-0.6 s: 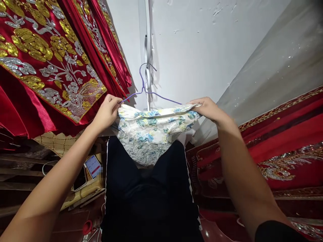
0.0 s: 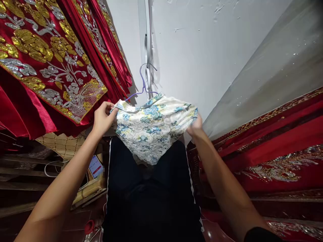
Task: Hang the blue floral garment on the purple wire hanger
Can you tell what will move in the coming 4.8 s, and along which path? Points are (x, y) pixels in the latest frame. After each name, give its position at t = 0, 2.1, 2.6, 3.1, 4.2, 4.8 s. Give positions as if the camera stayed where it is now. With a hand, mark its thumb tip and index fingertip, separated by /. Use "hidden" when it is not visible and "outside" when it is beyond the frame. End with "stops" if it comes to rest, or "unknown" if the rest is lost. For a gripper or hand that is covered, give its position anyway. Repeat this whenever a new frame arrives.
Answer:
blue floral garment: (152, 128) (150, 135) (138, 133) (151, 125) (146, 127) (164, 132)
left hand: (118, 109)/(116, 106) (133, 142)/(131, 139) (127, 145)/(122, 141) (149, 149)/(150, 150) (107, 120)/(110, 128) (159, 133)/(161, 135)

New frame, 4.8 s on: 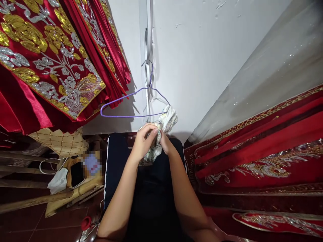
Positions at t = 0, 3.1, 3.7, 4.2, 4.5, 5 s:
blue floral garment: (163, 129) (162, 126) (125, 152) (149, 130) (152, 123) (152, 127)
purple wire hanger: (141, 96) (167, 80) (116, 116) (133, 84) (146, 78) (147, 91)
left hand: (157, 130)/(160, 132) (139, 93)/(141, 90) (117, 131)/(119, 135) (117, 108)/(119, 104) (145, 133)/(147, 121) (148, 141)/(149, 145)
right hand: (159, 124)/(151, 130) (205, 122)/(199, 128) (160, 124)/(160, 108) (185, 90)/(182, 94) (196, 93)/(191, 96) (191, 125)/(192, 124)

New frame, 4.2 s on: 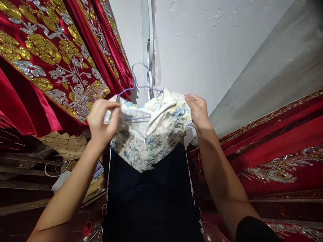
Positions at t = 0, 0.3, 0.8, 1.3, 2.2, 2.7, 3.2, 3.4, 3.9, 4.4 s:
blue floral garment: (151, 133) (154, 126) (154, 130) (147, 123) (152, 130) (159, 128) (155, 130) (149, 131) (136, 129) (139, 150)
purple wire hanger: (137, 90) (149, 85) (149, 97) stops
left hand: (121, 112)/(123, 109) (148, 136)/(149, 124) (151, 145)/(151, 148) (147, 133)/(140, 131) (150, 110)/(140, 111) (143, 114)/(132, 108) unknown
right hand: (186, 95)/(183, 99) (197, 98)/(192, 101) (193, 129)/(194, 128) (148, 145)/(151, 148) (151, 110)/(150, 112) (196, 105)/(192, 110) (187, 130)/(190, 133) (174, 133)/(179, 134) (147, 139)/(149, 136) (151, 135)/(148, 137)

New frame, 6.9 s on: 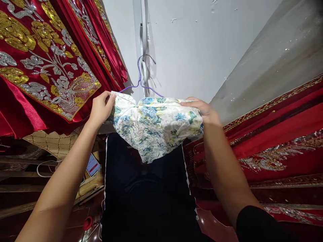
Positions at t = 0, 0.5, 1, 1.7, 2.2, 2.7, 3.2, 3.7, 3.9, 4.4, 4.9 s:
blue floral garment: (154, 125) (149, 123) (145, 134) (125, 141) (139, 128) (136, 126) (143, 121) (145, 119) (145, 118) (151, 116) (146, 118)
purple wire hanger: (141, 87) (138, 85) (110, 101) (144, 97) (145, 88) stops

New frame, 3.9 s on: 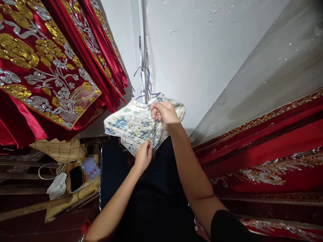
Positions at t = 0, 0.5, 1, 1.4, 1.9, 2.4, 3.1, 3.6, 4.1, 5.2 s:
blue floral garment: (143, 125) (148, 125) (144, 126) (144, 125) (143, 125) (153, 124) (154, 128) (157, 137) (153, 150) (139, 141)
left hand: (153, 146)/(153, 149) (150, 110)/(150, 111) (110, 114)/(109, 118) (104, 128)/(107, 128) (95, 122)/(98, 122) (117, 130)/(118, 130) (131, 139)/(131, 140) (141, 140)/(141, 138) (152, 147)/(148, 140) (116, 132)/(112, 139)
right hand: (152, 102)/(152, 109) (153, 110)/(151, 117) (150, 136)/(149, 143) (147, 138)/(146, 145) (139, 146)/(138, 152) (142, 143)/(141, 149) (140, 149)/(140, 155) (160, 154)/(161, 158) (159, 134)/(153, 143) (160, 118)/(154, 112)

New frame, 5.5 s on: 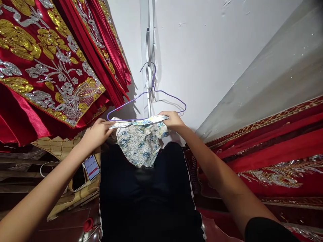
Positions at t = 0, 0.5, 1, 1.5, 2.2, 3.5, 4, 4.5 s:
blue floral garment: (141, 140) (145, 138) (139, 140) (158, 130) (154, 133) (160, 134) (158, 136) (157, 130)
purple wire hanger: (150, 100) (150, 100) (153, 98) (156, 95) (159, 93) (151, 94) stops
left hand: (114, 129)/(115, 130) (108, 131)/(113, 128) (123, 107)/(129, 104) (132, 105)/(136, 103) (128, 107)/(131, 104) (125, 101)/(126, 105) (127, 100)/(129, 103) (124, 107)/(127, 108)
right hand: (164, 121)/(156, 118) (166, 122)/(161, 120) (155, 130)/(153, 129) (186, 117)/(188, 107) (194, 119)/(193, 110) (183, 130)/(175, 120) unknown

